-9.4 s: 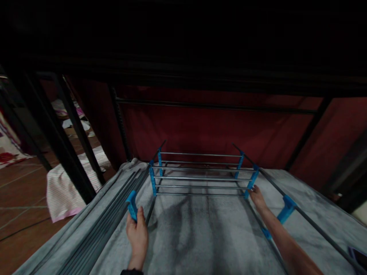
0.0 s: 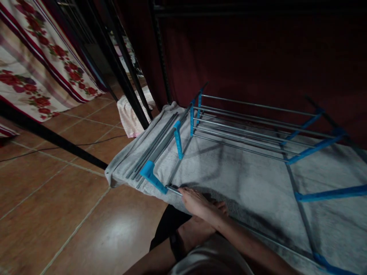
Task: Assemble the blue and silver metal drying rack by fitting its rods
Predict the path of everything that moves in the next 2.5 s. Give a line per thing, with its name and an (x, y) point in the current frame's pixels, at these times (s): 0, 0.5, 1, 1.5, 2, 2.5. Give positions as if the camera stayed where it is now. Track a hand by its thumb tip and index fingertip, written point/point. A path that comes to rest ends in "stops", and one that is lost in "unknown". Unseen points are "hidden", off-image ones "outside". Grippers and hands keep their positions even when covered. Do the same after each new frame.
left hand: (218, 225)/(227, 214) (164, 192)/(162, 187) (164, 190)/(164, 185) (164, 192)/(165, 188) stops

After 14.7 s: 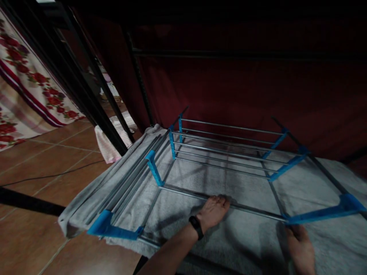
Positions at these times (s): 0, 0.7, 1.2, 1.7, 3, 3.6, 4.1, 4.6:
silver metal rod: (221, 202) (216, 201) (214, 199) (215, 200) (219, 203) stops
left hand: (225, 208)/(230, 204) (240, 212)/(243, 210) (240, 207)/(245, 207) (234, 213)/(238, 203) (160, 191)/(161, 186) (160, 191)/(161, 183) (159, 191)/(161, 185) (160, 191)/(162, 189)

